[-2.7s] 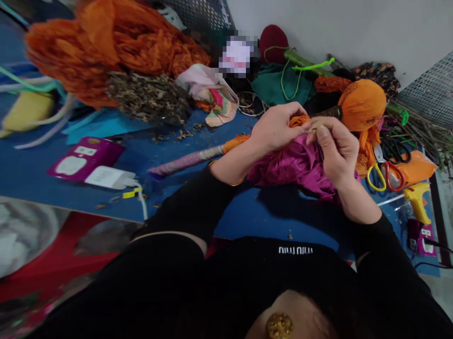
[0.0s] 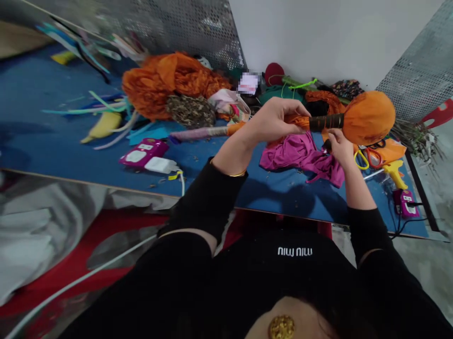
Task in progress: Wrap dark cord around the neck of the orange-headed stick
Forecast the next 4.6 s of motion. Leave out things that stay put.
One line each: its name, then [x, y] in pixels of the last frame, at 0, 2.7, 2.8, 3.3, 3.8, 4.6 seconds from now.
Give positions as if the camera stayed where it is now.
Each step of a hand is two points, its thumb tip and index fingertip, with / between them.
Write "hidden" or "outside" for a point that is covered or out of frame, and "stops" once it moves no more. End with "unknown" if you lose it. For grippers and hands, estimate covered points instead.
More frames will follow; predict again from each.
orange-headed wrapped stick: [280, 123] [278, 151] [278, 151] [271, 152] [253, 142] [271, 131]
dark cord: [326, 137] [309, 136] [310, 136] [312, 130] [317, 127] hidden
left hand: [302, 133]/[308, 124] [302, 149]/[303, 145] [303, 149]/[304, 146] [300, 151]/[307, 137] [292, 139]/[297, 130] [290, 135]/[293, 128]
right hand: [326, 128]/[324, 132] [312, 121]/[307, 131] [311, 119]/[307, 130] [308, 121]/[312, 130] [318, 118]/[320, 129] unknown

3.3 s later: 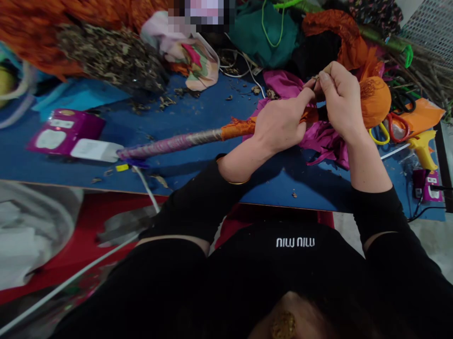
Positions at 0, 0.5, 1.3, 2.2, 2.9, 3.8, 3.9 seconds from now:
orange-headed wrapped stick: [258, 124] [229, 109] [252, 89] [267, 96] [259, 106] [246, 115] [247, 115]
dark cord: [318, 87] [327, 81] hidden [309, 93] [308, 87] [315, 82] [317, 82]
left hand: [300, 122]/[310, 99] [287, 104]/[295, 88] [283, 96]/[288, 84] [296, 96]/[299, 81] [295, 101]/[299, 94] [299, 117]/[308, 95] [304, 114]/[315, 93]
right hand: [312, 71]/[318, 88] [329, 63]/[331, 85] unknown

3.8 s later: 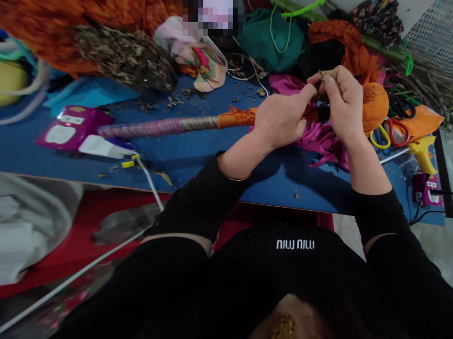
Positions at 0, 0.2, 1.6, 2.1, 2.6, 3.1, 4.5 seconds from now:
orange-headed wrapped stick: [251, 117] [252, 116] [277, 89] [275, 91] [273, 103] [267, 112] [265, 123]
dark cord: [320, 87] [322, 87] [304, 93] [302, 98] [305, 99] [317, 99] [320, 98]
left hand: [303, 120]/[312, 99] [307, 117]/[318, 97] [302, 99]/[296, 86] [294, 97]/[298, 82] [300, 101]/[302, 92] [302, 113]/[305, 105] [305, 120]/[308, 106]
right hand: [320, 61]/[313, 91] [318, 60]/[317, 91] [294, 103]/[296, 107] [305, 101]/[292, 118] [298, 105]/[291, 127] [323, 72]/[313, 98] [337, 62]/[319, 86]

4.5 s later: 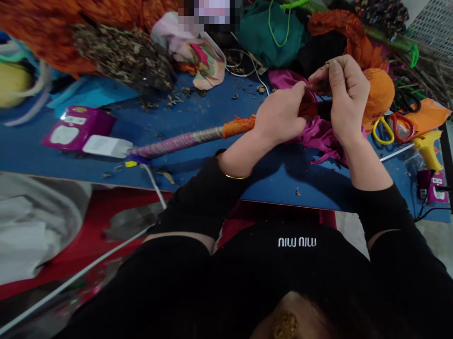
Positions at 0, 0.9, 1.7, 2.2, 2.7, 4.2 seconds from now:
orange-headed wrapped stick: [265, 120] [231, 109] [280, 101] [275, 78] hidden [241, 109]
dark cord: [321, 92] [333, 84] [316, 81] [306, 79] [310, 86] [318, 85]
left hand: [306, 116]/[309, 102] [297, 108]/[306, 94] [307, 109]/[310, 96] [296, 87]/[301, 70] unknown
right hand: [338, 53]/[320, 80] [338, 65]/[341, 86] unknown

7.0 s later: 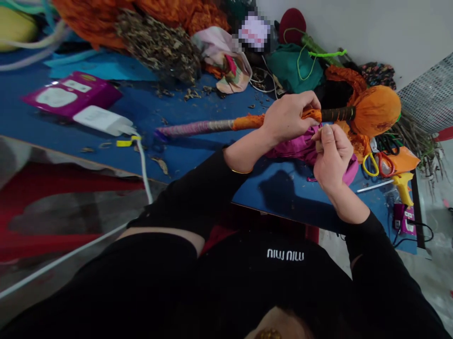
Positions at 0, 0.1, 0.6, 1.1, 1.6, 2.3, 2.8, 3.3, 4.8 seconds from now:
orange-headed wrapped stick: [282, 118] [282, 118] [275, 121] [285, 125] [281, 131] [284, 132] [284, 133] [276, 135] [313, 82]
dark cord: [325, 121] [326, 121] [329, 119] [333, 121] [335, 127] [335, 130] [333, 128] [334, 126] [343, 114]
left hand: [311, 120]/[317, 113] [309, 121]/[316, 114] [310, 125]/[316, 118] [310, 129]/[317, 122] [311, 137]/[317, 130] [314, 139]/[315, 132] [315, 139]/[312, 133] [311, 143]/[322, 130] [323, 92]/[327, 74]
right hand: [323, 124]/[309, 141] [324, 123]/[310, 140] [340, 113]/[328, 128] [341, 108]/[334, 123] [348, 106]/[329, 119] [347, 112]/[327, 126] [344, 103]/[329, 120] [341, 102]/[335, 117] [354, 131]/[358, 137]

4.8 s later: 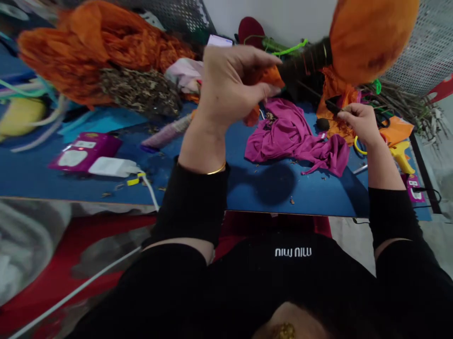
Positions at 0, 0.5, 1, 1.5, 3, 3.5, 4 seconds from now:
orange-headed wrapped stick: [273, 79] outside outside [238, 26] [286, 102] [283, 110] [279, 119]
dark cord: [322, 100] [283, 62] [306, 34] [328, 78] [316, 91] [326, 106] [328, 86]
left hand: [285, 85]/[284, 67] [282, 131]/[287, 101] outside [273, 24]/[256, 9] [304, 103]/[310, 93] [309, 111]/[311, 104] [310, 119]/[310, 101]
right hand: [337, 114]/[343, 118] [339, 123]/[339, 124] outside/[337, 22] [361, 105]/[361, 108] [316, 92]/[304, 118] [337, 85]/[321, 111] [333, 64]/[325, 96]

